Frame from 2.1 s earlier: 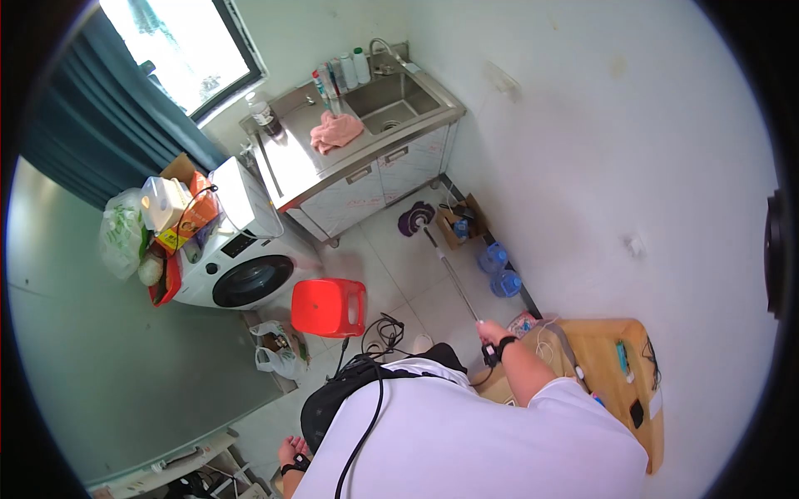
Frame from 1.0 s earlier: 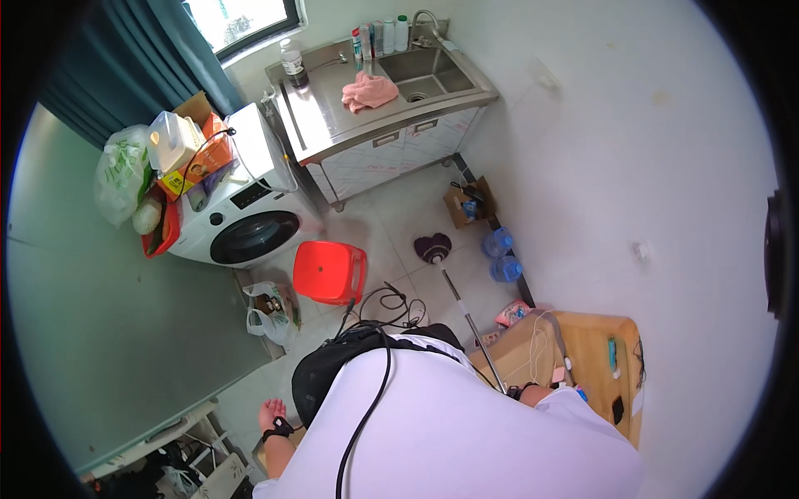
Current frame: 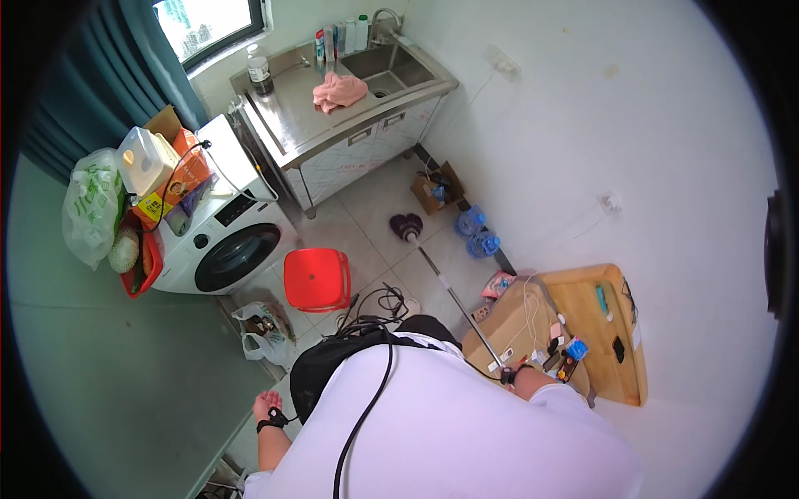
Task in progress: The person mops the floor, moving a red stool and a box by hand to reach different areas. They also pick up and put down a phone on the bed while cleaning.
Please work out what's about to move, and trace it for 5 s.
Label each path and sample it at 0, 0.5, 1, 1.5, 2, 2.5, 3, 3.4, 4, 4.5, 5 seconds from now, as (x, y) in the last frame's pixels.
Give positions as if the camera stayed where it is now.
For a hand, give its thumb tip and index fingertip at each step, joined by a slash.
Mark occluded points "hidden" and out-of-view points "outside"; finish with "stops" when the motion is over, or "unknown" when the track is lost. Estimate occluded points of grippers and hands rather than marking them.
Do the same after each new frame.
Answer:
purple-headed mop with metal handle: (443, 281) (448, 271) (436, 196) (430, 199) (432, 204) (434, 205) (435, 202) (436, 196) (453, 243) (433, 214) (414, 215)
left hand: (260, 393)/(266, 391) (263, 377)/(267, 374) (312, 400)/(312, 398) (339, 409)/(345, 411) (405, 330)/(387, 329) (419, 321)/(408, 319) (415, 385)/(409, 376) (442, 408)/(428, 402) (323, 388)/(328, 385) (359, 411)/(362, 412) (349, 418)/(352, 419)
right hand: (500, 368)/(500, 374) (510, 346)/(517, 348) (482, 248)/(486, 251) (492, 255)/(498, 257) (499, 255)/(505, 258) (497, 258)/(503, 262) (497, 253)/(502, 258) (498, 239)/(503, 244) (535, 304)/(536, 305) (514, 253)/(518, 255) (489, 264)/(496, 267)

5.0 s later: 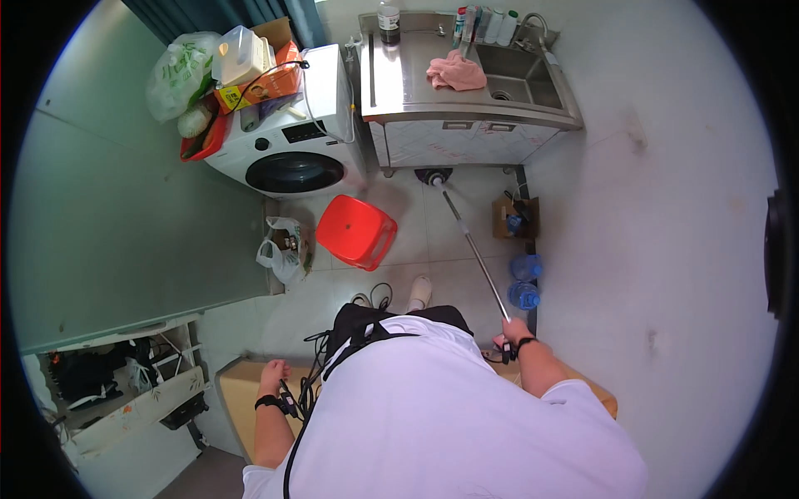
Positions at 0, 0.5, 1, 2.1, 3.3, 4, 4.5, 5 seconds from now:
purple-headed mop with metal handle: (463, 227) (466, 319) (434, 224) (426, 254) (427, 253) (442, 274) (433, 260) (434, 289)
left hand: (282, 361)/(285, 363) (259, 366)/(263, 368) (245, 353)/(249, 353) (252, 354)/(256, 354) (251, 361)/(256, 362) (250, 377)/(257, 382) (243, 350)/(248, 349) (251, 371)/(257, 372)
right hand: (501, 319)/(507, 326) (503, 420)/(511, 422) (466, 308)/(473, 311) (473, 346)/(481, 350) (458, 346)/(467, 353) (479, 374)/(478, 379) (461, 366)/(458, 370) (465, 397)/(465, 401)

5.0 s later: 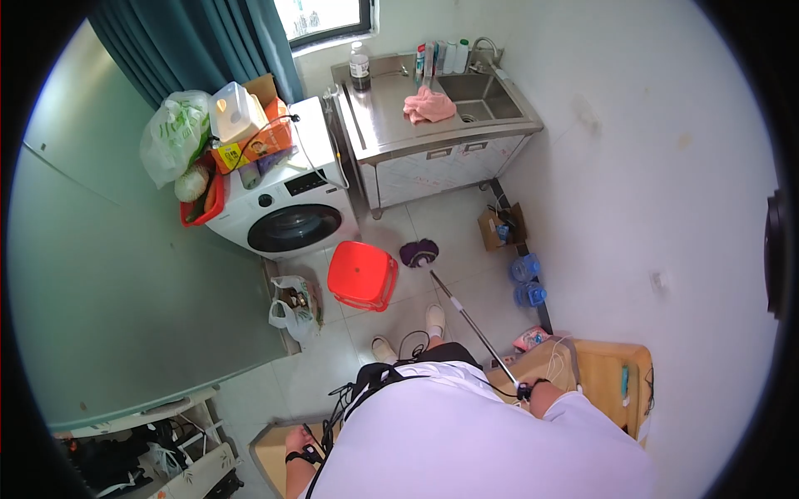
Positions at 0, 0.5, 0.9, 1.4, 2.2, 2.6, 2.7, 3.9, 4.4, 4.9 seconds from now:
purple-headed mop with metal handle: (457, 303) (455, 282) (439, 249) (474, 334) (485, 316) (491, 268) (489, 287) (505, 243) (506, 313) (506, 286)
left hand: (300, 426)/(306, 426) (279, 413)/(284, 411) (304, 420)/(308, 422) (298, 408)/(302, 407) (321, 421)/(321, 422) (322, 368)/(321, 366) (319, 351)/(319, 351) (332, 325)/(332, 326) (323, 332)/(324, 335) (319, 323)/(322, 326)
right hand: (515, 390)/(516, 394) (516, 379)/(518, 382) (498, 323)/(501, 333) (529, 408)/(532, 414) (532, 397)/(533, 403) (542, 359)/(542, 363) (540, 380)/(541, 381) (537, 306)/(538, 310) (539, 402)/(540, 406) (543, 370)/(544, 374)

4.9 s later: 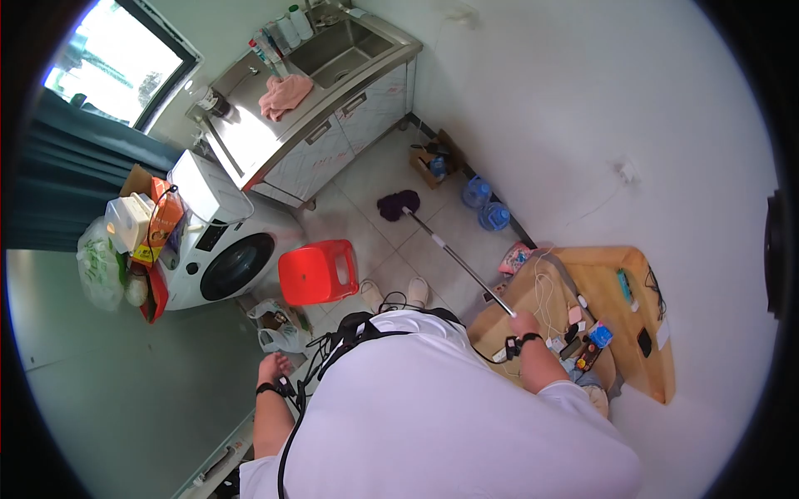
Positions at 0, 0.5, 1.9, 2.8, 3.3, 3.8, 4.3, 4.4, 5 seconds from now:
purple-headed mop with metal handle: (438, 241) (396, 206) (435, 256) (446, 264) (400, 198) (444, 267) (447, 282) (443, 268) (413, 191)
right hand: (511, 318)/(516, 319) (492, 276)/(493, 284) (509, 339)/(513, 344) (511, 358)/(518, 357) (470, 275)/(469, 270) (517, 348)/(520, 350) (503, 365)/(503, 368) (500, 357)/(500, 361) (478, 265)/(478, 264)

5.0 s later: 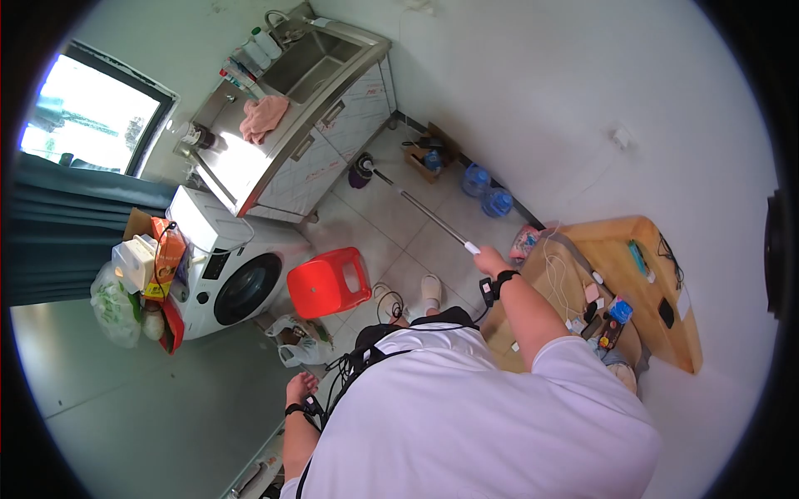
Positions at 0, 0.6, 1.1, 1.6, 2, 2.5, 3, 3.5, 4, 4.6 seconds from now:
purple-headed mop with metal handle: (402, 192) (465, 281) (443, 243) (405, 189) (391, 158) (410, 192) (432, 221) (400, 170) (415, 196) (479, 262)
left hand: (301, 373)/(307, 373) (306, 365)/(311, 364) (300, 350)/(304, 348) (286, 345)/(292, 344) (253, 327)/(259, 327) (278, 335)/(283, 334) (289, 345)/(293, 345) (268, 350)/(273, 349) (284, 357)/(289, 355) (301, 346)/(305, 346)
right hand: (478, 257)/(479, 256) (545, 372)/(546, 376) (514, 328)/(519, 333) (467, 256)/(474, 265) (437, 220)/(441, 230) (475, 272)/(481, 285) (491, 306)/(496, 319) (441, 234)/(445, 247) (485, 268)/(493, 279) (550, 342)/(556, 349)

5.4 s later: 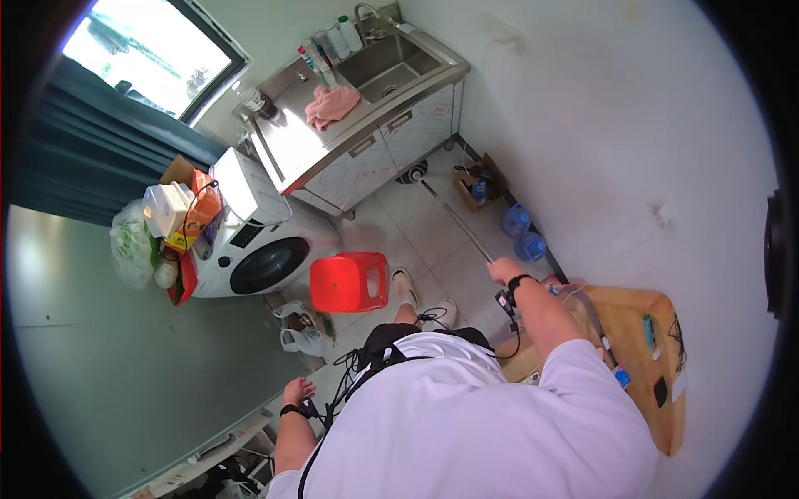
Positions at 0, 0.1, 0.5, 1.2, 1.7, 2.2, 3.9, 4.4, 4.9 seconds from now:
purple-headed mop with metal handle: (443, 205) (445, 215) (497, 306) (441, 221) (426, 234) (492, 321) (471, 316) (472, 310) (465, 300)
left hand: (300, 379)/(305, 379) (304, 383)/(309, 382) (308, 370)/(312, 369) (302, 376)/(304, 375) (313, 398)/(318, 396) (311, 375)/(314, 374) (294, 384)/(299, 383) (309, 395)/(313, 394) (315, 391)/(320, 390)
right hand: (490, 266)/(500, 273) (502, 284)/(511, 290) (557, 393)/(565, 398) (500, 288)/(509, 292) (494, 299)/(505, 301) (568, 386)/(575, 388) (554, 392)/(566, 393) (560, 374)/(571, 378) (557, 357)/(566, 361)

